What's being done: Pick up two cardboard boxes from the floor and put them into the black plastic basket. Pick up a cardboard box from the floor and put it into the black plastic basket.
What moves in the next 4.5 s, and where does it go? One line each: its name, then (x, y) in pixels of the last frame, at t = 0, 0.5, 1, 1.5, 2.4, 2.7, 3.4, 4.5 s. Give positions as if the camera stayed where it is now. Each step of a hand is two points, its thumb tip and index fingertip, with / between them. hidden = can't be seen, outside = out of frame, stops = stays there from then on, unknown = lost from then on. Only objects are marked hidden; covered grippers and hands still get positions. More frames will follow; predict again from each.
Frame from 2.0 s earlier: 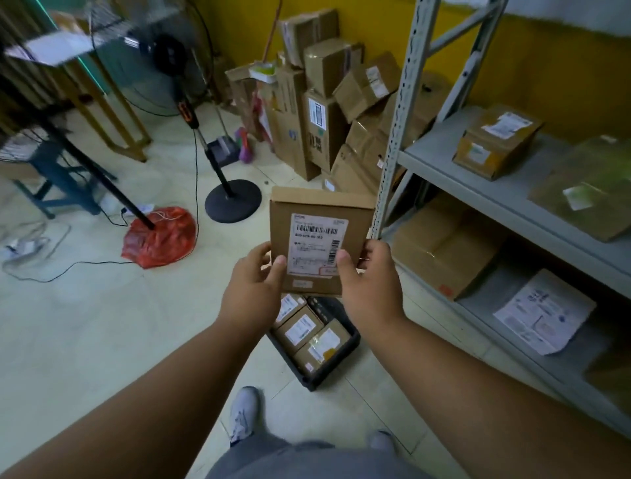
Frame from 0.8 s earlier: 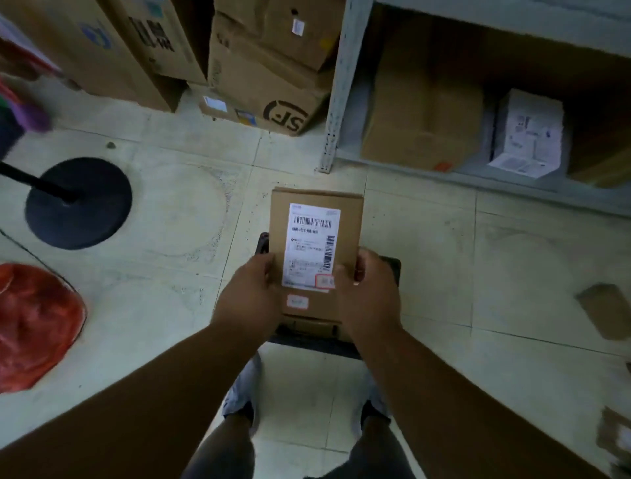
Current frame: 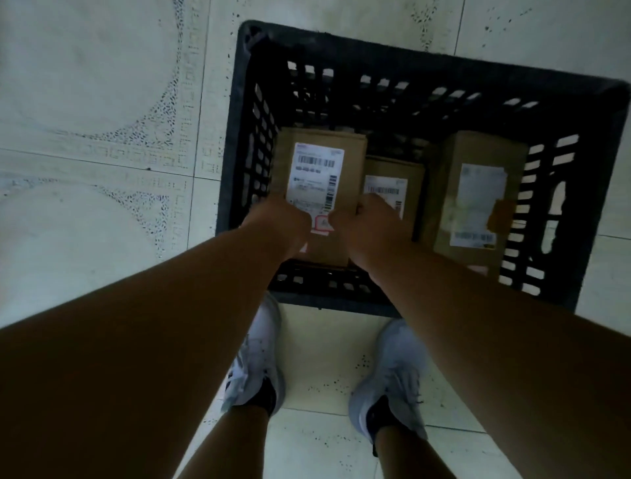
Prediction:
left hand: (307, 226)/(300, 207) (297, 235)/(275, 212) (330, 171)/(348, 127) unknown
right hand: (332, 213)/(336, 210) (318, 212)/(326, 221) (393, 164)/(393, 145) unknown

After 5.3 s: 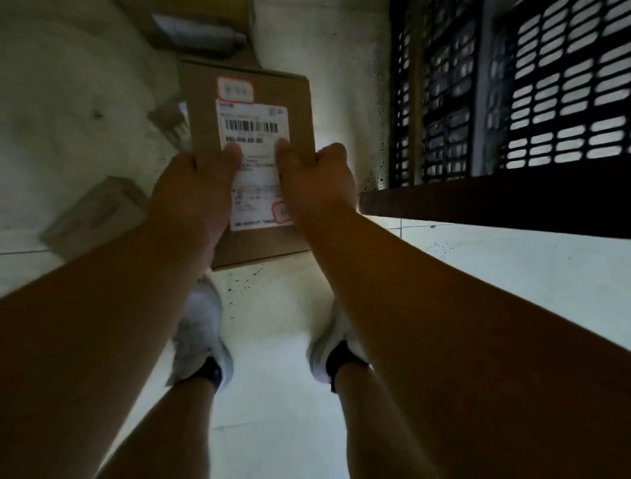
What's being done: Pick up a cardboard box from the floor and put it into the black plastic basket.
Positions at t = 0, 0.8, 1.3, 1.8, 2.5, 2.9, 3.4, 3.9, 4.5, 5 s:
flat cardboard box with red-bordered stickers: (252, 163) hidden hidden hidden hidden hidden hidden outside outside outside

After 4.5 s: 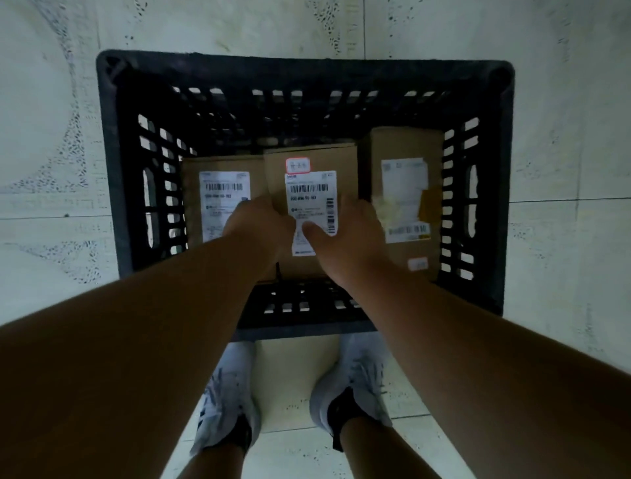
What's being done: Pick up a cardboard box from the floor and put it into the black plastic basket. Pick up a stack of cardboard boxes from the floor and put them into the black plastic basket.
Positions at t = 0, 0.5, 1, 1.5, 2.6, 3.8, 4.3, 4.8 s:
flat cardboard box with red-bordered stickers: (312, 209) (312, 216) (326, 216) stops
left hand: (287, 214)/(283, 220) (306, 229)/(307, 197) unknown
right hand: (305, 226)/(328, 212) (328, 217)/(327, 215) unknown

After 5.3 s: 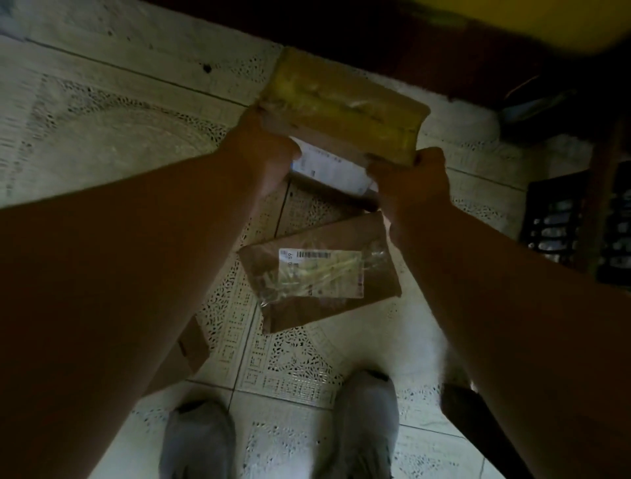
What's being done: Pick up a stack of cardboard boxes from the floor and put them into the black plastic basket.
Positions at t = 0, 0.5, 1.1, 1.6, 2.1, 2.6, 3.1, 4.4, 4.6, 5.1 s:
cardboard box with blue and white label: (340, 133) hidden hidden hidden hidden hidden hidden hidden hidden outside

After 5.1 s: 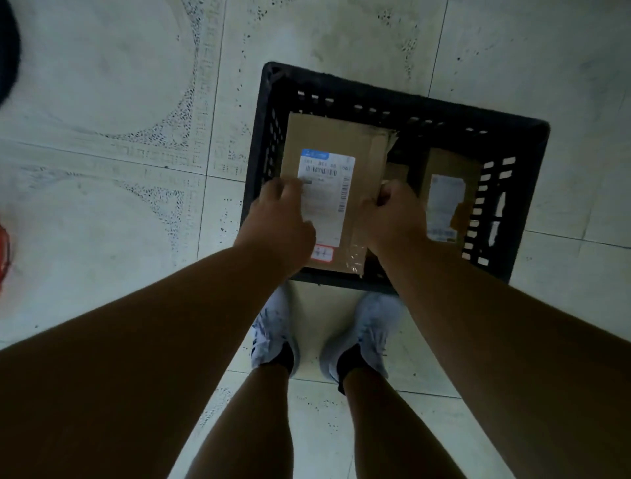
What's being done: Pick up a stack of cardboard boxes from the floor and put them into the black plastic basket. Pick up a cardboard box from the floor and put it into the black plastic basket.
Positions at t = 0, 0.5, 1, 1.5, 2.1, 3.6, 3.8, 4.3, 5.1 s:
cardboard box with blue and white label: (330, 193) (310, 189) (314, 199) (318, 210) stops
right hand: (367, 193)/(369, 195) (353, 194)/(354, 187) unknown

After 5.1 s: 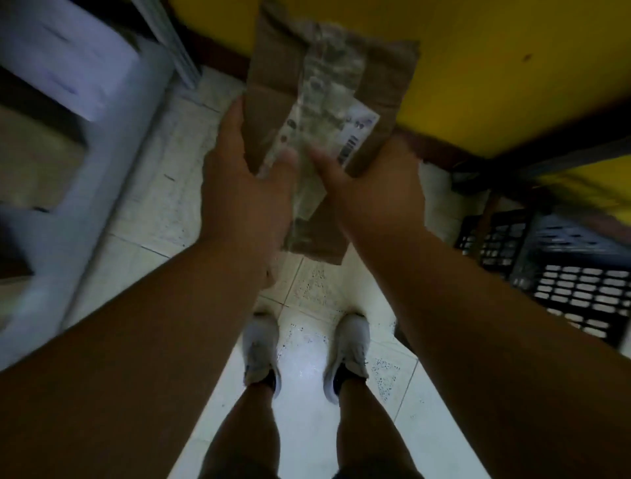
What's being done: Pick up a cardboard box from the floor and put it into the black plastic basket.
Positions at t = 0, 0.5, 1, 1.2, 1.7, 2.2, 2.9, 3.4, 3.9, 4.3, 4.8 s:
crumpled cardboard box with taped-over label: (325, 138) hidden hidden hidden hidden hidden hidden outside outside outside outside

